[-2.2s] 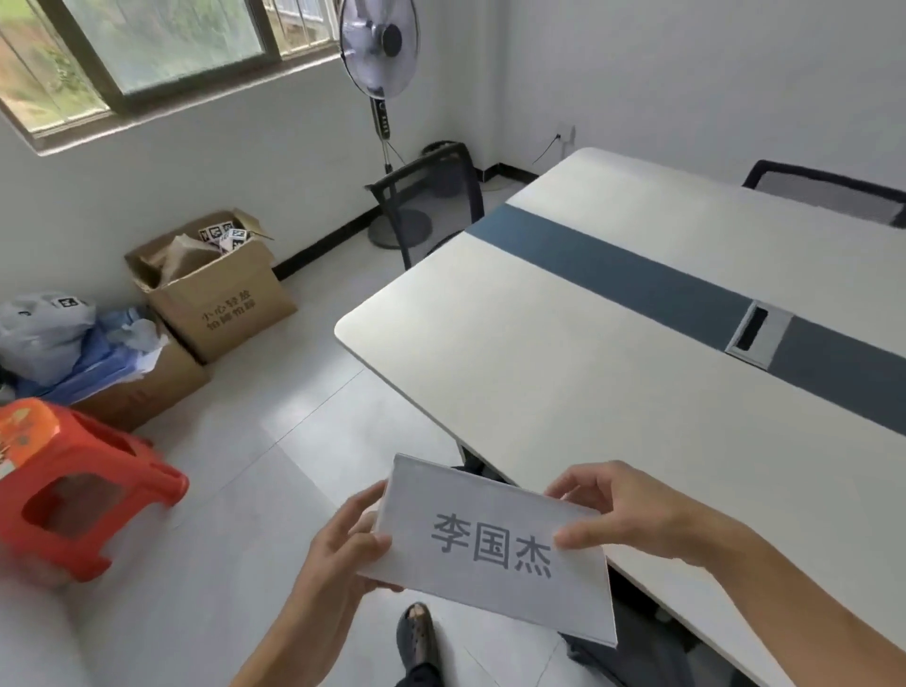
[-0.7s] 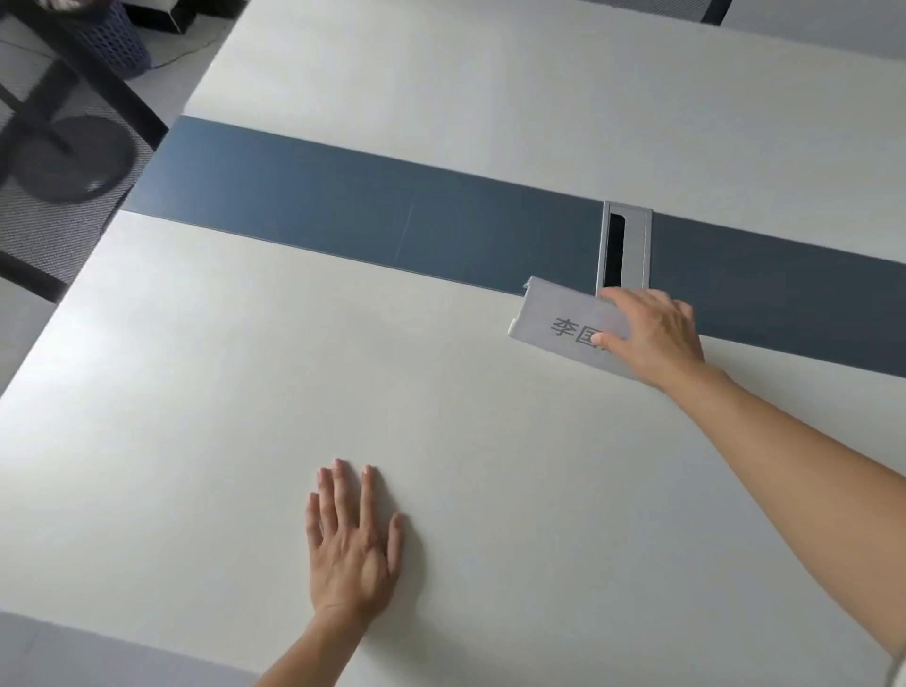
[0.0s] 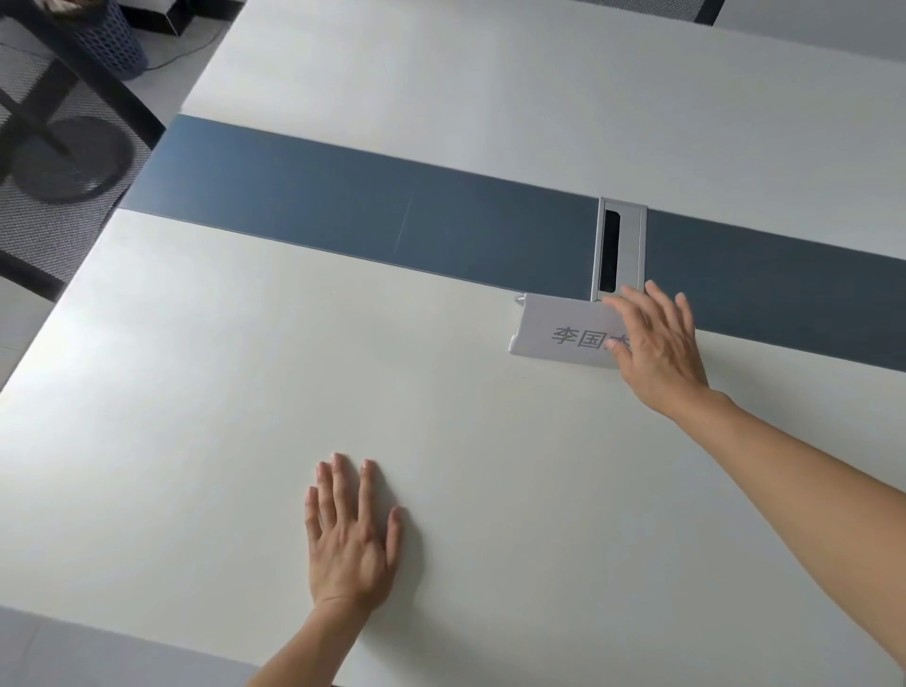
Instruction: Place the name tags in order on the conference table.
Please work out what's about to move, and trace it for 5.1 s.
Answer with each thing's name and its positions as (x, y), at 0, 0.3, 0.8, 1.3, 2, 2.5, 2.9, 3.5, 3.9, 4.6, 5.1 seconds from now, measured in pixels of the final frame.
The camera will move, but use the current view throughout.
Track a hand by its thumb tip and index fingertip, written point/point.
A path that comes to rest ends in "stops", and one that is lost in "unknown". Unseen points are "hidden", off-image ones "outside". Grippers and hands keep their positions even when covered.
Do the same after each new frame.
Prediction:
left hand: (395, 504)/(362, 469) (394, 507)/(363, 468) (394, 571)/(391, 541) outside outside unknown
right hand: (614, 343)/(611, 299) (604, 347)/(607, 292) (638, 528)/(632, 512) outside unknown

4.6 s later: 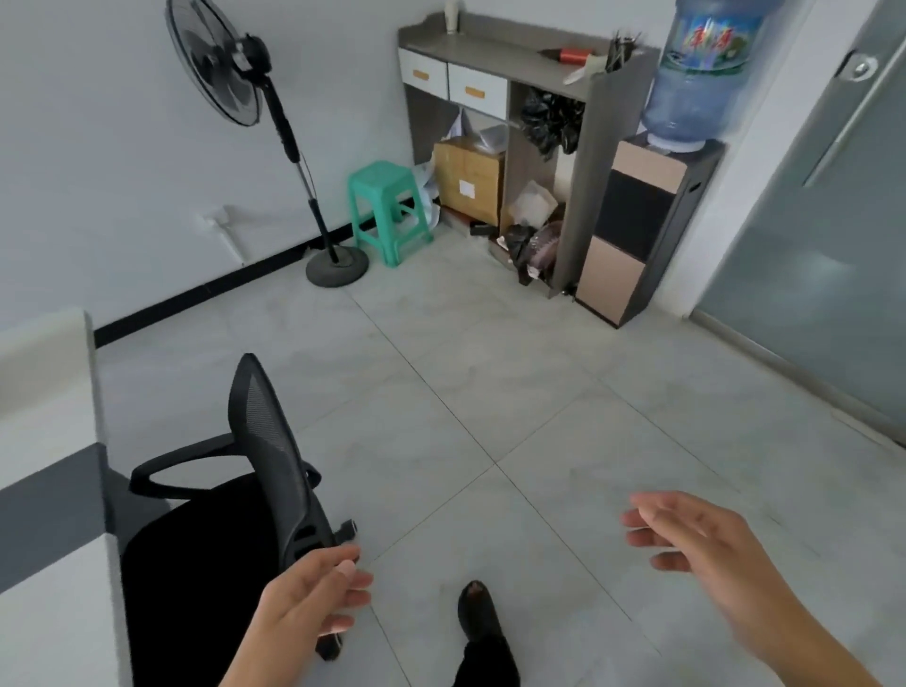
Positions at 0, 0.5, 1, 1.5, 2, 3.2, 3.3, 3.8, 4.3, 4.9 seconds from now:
left hand: (347, 566)/(366, 554) (367, 271)/(374, 267) (313, 214)/(317, 212) (193, 211)/(196, 210) (59, 175)/(67, 204) outside outside outside outside outside
right hand: (645, 511)/(628, 508) (515, 242)/(516, 260) (409, 175)/(405, 178) (267, 160)/(264, 163) (120, 147)/(135, 166) outside outside outside outside outside

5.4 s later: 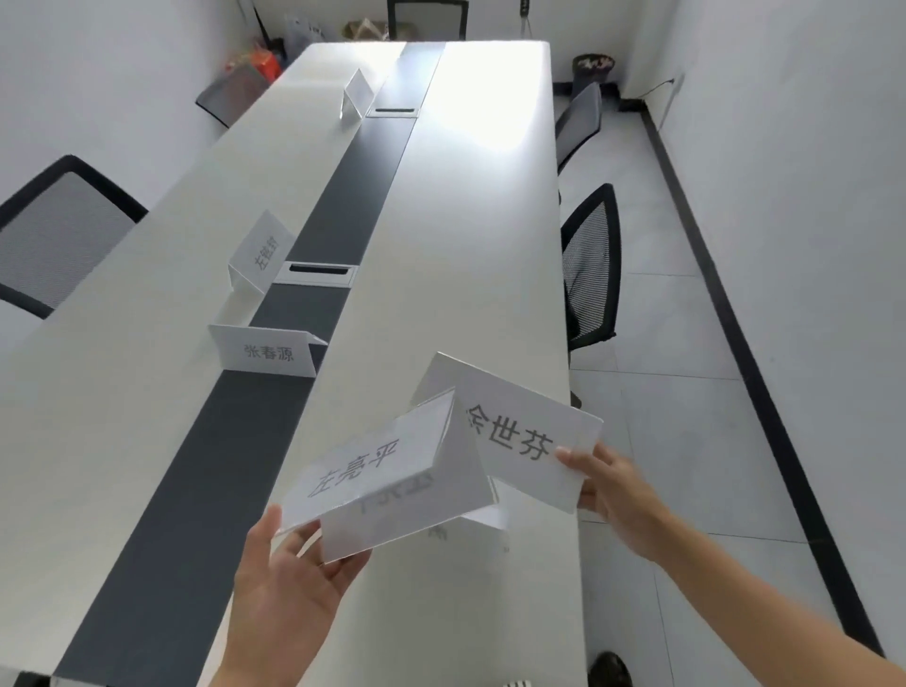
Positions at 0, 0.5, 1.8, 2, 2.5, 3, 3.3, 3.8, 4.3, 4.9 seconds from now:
white name tag reading 左亮平: (368, 472) (622, 435) (548, 218) (536, 225) (458, 240) (391, 251) (383, 274) (380, 277) (369, 278) (363, 284)
white name tag reading 余世芬: (507, 432) (846, 485) (683, 162) (644, 137) (565, 134) (516, 156) (506, 174) (510, 165) (521, 161) (576, 110)
left hand: (282, 511)/(339, 497) (641, 457)/(588, 454) (564, 187)/(559, 214) (560, 200)/(560, 214) (482, 219)/(480, 232) (412, 239)/(386, 250) (400, 262)/(370, 270) (378, 258)/(360, 253) (367, 256)/(351, 255) (521, 103)/(516, 115)
right hand: (556, 458)/(543, 440) outside (722, 143)/(708, 151) (677, 116)/(668, 121) (586, 112)/(580, 117) (527, 127)/(525, 145) (518, 147)/(515, 159) (519, 135)/(519, 159) (536, 128)/(533, 156) (602, 79)/(590, 97)

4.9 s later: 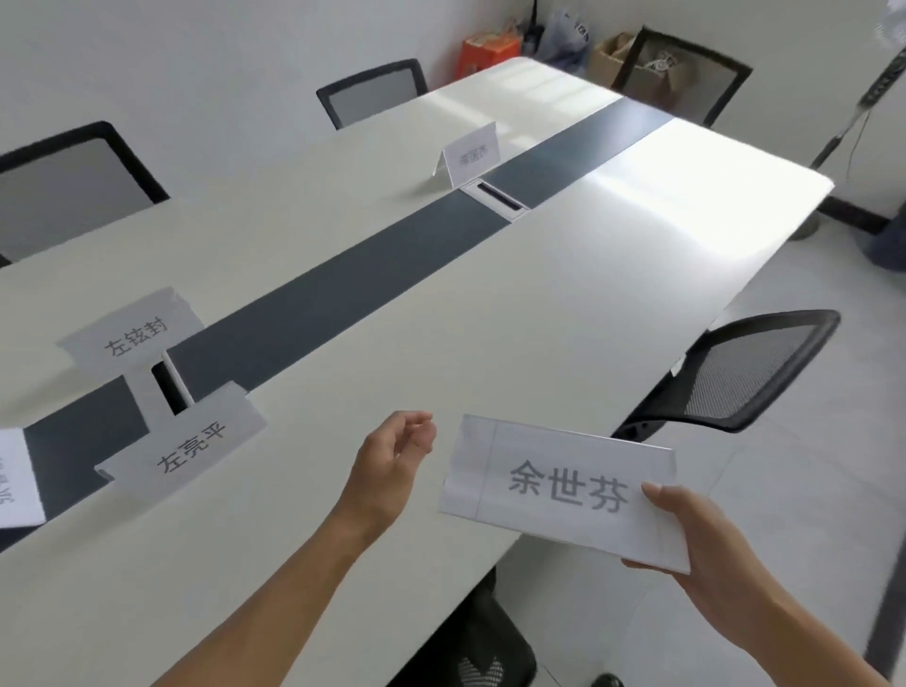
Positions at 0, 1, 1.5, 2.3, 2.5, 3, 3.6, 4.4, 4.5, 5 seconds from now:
white name tag reading 余世芬: (566, 489) outside (896, 253) (738, 222) (640, 206) (563, 212) (555, 208) (573, 194) stops
left hand: (434, 420)/(438, 417) outside/(852, 377) (889, 235)/(844, 253) (766, 214)/(737, 218) (653, 204)/(633, 200) (567, 207)/(552, 196) (556, 203)/(543, 194) (693, 232)/(676, 237) (733, 255)/(715, 257) outside
right hand: (636, 500)/(613, 489) outside outside (757, 170)/(742, 191) (705, 213)/(692, 211) (694, 248)/(683, 237) (693, 251)/(681, 243) (720, 233)/(708, 236) (745, 236)/(730, 239) (866, 310)/(844, 312)

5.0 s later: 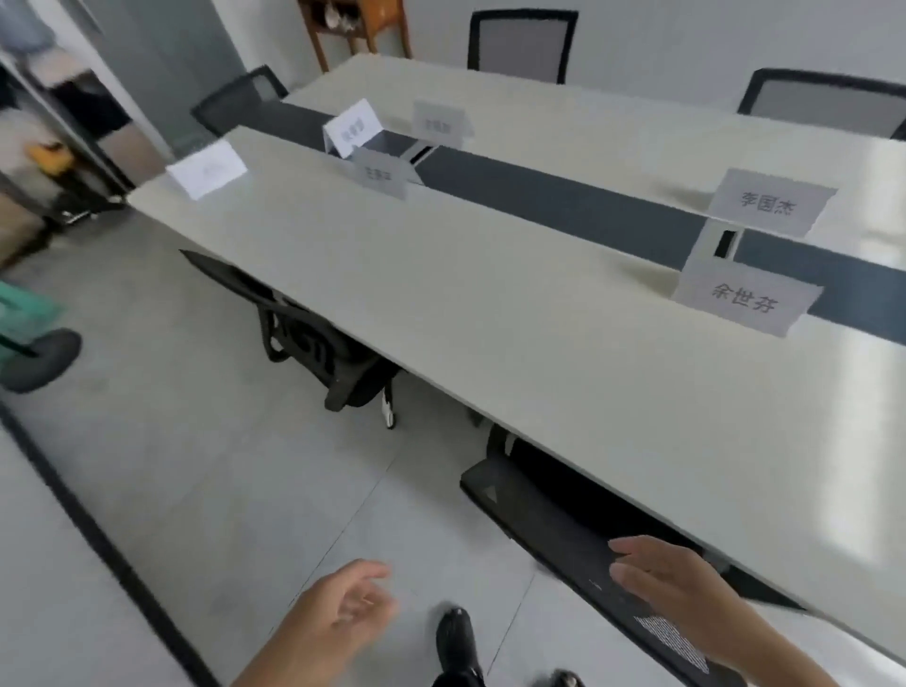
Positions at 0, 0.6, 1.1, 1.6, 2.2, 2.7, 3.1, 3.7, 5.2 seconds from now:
white name tag reading 李杰: (207, 170) (207, 170) (207, 170) (207, 170) (207, 170) (208, 163) (206, 164) (99, 118) (60, 429)
left hand: (400, 617)/(400, 582) outside outside outside outside (31, 145)/(41, 145) (45, 115)/(56, 116) (53, 59)/(88, 68) (78, 375)/(55, 376)
right hand: (609, 575)/(604, 553) (201, 476)/(199, 470) (123, 322)/(126, 323) (48, 237)/(48, 239) (118, 178)/(123, 180) (162, 161)/(201, 167) (174, 163)/(188, 167) (60, 108)/(65, 99) outside

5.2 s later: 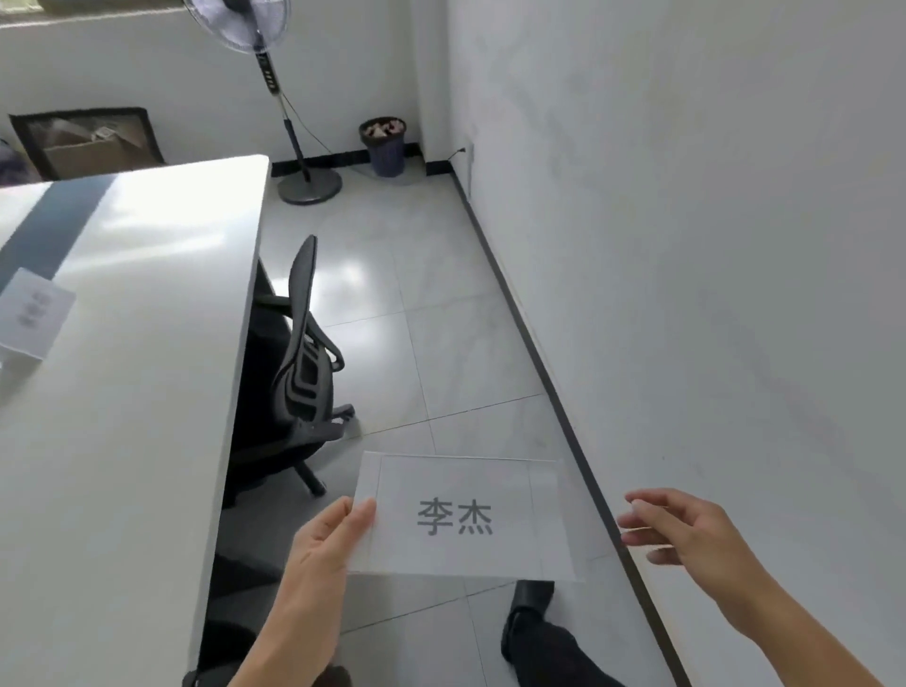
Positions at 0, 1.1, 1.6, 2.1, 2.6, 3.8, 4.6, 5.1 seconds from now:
white name tag reading 李杰: (459, 517) (364, 122) (344, 81) (274, 58) (212, 46) (47, 63) outside outside
left hand: (378, 503)/(399, 521) (328, 94)/(335, 97) (315, 60)/(319, 62) (252, 39)/(254, 44) (190, 29)/(197, 34) (40, 51)/(49, 62) (30, 126)/(26, 126) (102, 195)/(118, 204)
right hand: (635, 499)/(622, 499) (452, 127)/(450, 130) (414, 78)/(412, 80) (327, 51)/(326, 54) (256, 29)/(254, 32) (22, 41)/(34, 55) outside outside

